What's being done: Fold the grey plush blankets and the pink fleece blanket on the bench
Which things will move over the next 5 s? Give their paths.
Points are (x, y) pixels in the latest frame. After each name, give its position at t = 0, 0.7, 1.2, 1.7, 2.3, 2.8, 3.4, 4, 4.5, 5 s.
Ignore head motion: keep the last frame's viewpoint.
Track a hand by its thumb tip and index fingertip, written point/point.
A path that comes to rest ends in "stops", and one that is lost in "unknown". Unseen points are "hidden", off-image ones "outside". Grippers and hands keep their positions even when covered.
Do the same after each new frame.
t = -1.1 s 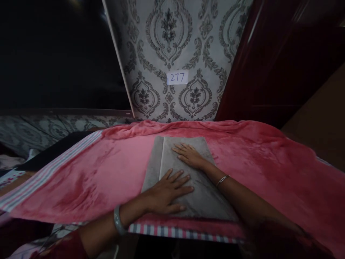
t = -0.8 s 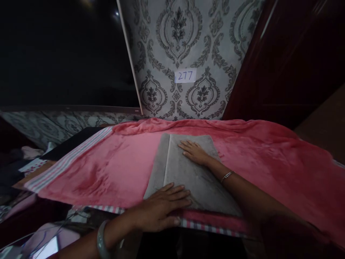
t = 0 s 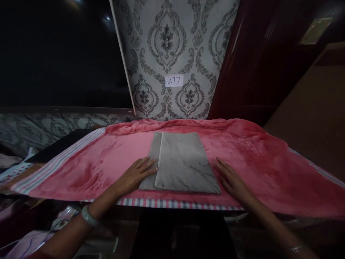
left hand: (141, 176)/(158, 170) (151, 192)/(161, 172) (152, 192)/(161, 172) (151, 192)/(162, 172) (152, 192)/(162, 173) (163, 186)/(167, 171) (168, 187)/(164, 169) (141, 195)/(147, 184) (140, 166)/(146, 159) (170, 145)/(168, 138)
right hand: (220, 175)/(213, 161) (213, 181)/(204, 165) (214, 183)/(204, 167) (214, 182)/(203, 168) (219, 186)/(203, 174) (176, 155)/(169, 145) (154, 152)/(151, 147) (146, 187)/(139, 175) (155, 179)/(148, 167) (155, 187)/(146, 174)

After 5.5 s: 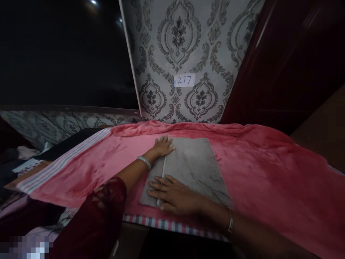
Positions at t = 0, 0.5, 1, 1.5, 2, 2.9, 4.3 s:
left hand: (176, 148)/(173, 140) (185, 162)/(188, 151) (185, 161)/(188, 150) (185, 161)/(187, 150) (212, 154)/(216, 151) (188, 147)/(192, 144) (181, 180)/(184, 164)
right hand: (156, 214)/(145, 195) (172, 206)/(162, 187) (185, 178)/(179, 163) (198, 237)/(182, 205) (202, 185)/(196, 166) (185, 177)/(177, 164) (196, 217)/(187, 195)

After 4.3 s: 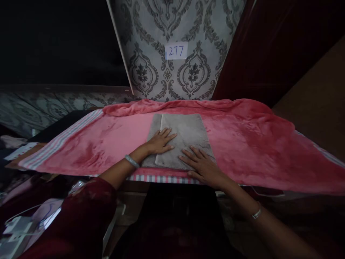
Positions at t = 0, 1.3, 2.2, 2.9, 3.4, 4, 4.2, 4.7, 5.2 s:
left hand: (174, 148)/(176, 136) (159, 161)/(160, 159) (157, 160)/(155, 165) (164, 172)/(169, 158) (177, 159)/(178, 146) (177, 142)/(180, 131) (175, 142)/(178, 132) (174, 141)/(178, 134) (168, 133)/(173, 128)
right hand: (186, 172)/(178, 158) (176, 166)/(170, 156) (175, 169)/(170, 157) (175, 172)/(171, 156) (200, 155)/(197, 143) (191, 145)/(186, 136) (182, 152)/(177, 140) (175, 177)/(165, 163) (160, 167)/(154, 154)

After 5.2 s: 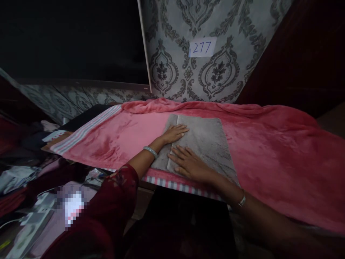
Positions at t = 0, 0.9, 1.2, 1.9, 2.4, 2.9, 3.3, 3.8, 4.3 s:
left hand: (183, 135)/(189, 130) (178, 133)/(185, 128) (177, 134)/(184, 128) (204, 131)/(207, 127) (219, 128)/(220, 122) (220, 110)/(222, 120) (222, 117)/(221, 122) (216, 120)/(217, 120) (195, 124)/(199, 122)
right hand: (172, 171)/(167, 156) (187, 159)/(182, 146) (182, 184)/(173, 166) (201, 157)/(196, 143) (201, 158)/(197, 142) (209, 133)/(208, 122) (209, 165)/(200, 148) (213, 165)/(201, 149) (181, 164)/(174, 148)

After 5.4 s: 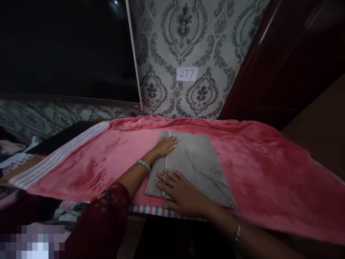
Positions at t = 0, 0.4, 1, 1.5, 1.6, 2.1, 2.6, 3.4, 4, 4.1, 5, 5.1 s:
grey plush blanket: (187, 164) (187, 164) (187, 164) (189, 162) (190, 163) (191, 154) (192, 154) (190, 162) (190, 162) (197, 160) (188, 166) (188, 165)
left hand: (176, 146)/(180, 141) (175, 145)/(178, 141) (152, 170)/(161, 158) (161, 189)/(170, 172) (163, 183)/(169, 170) (167, 161)/(165, 156) (167, 162)/(165, 157) (162, 187)/(170, 169) (163, 186)/(171, 170) (168, 170)/(172, 161) (169, 126)/(169, 128) (168, 130)/(168, 132)
right hand: (161, 208)/(154, 183) (153, 242)/(145, 201) (233, 192)/(225, 175) (232, 190)/(222, 174) (230, 187)/(220, 175) (227, 175)/(220, 173) (229, 176)/(221, 173) (226, 195)/(216, 175) (223, 187)/(215, 176) (231, 179)/(222, 171) (213, 135)/(208, 139) (212, 138)/(208, 140)

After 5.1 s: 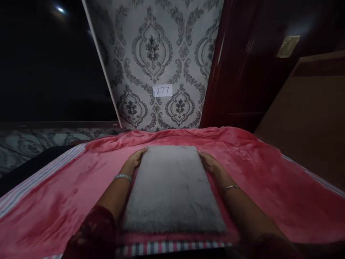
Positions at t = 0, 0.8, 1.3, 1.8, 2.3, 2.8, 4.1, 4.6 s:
left hand: (151, 147)/(151, 149) (164, 160)/(164, 151) (166, 166)/(165, 156) (164, 158)/(168, 152) (166, 151)/(168, 147) (169, 185)/(168, 169) (166, 222)/(157, 197) (168, 228)/(158, 201)
right hand: (194, 150)/(191, 152) (169, 173)/(165, 161) (186, 153)/(184, 147) (169, 175)/(165, 162) (167, 180)/(163, 168) (180, 165)/(175, 156) (149, 182)/(142, 174) (164, 153)/(164, 149)

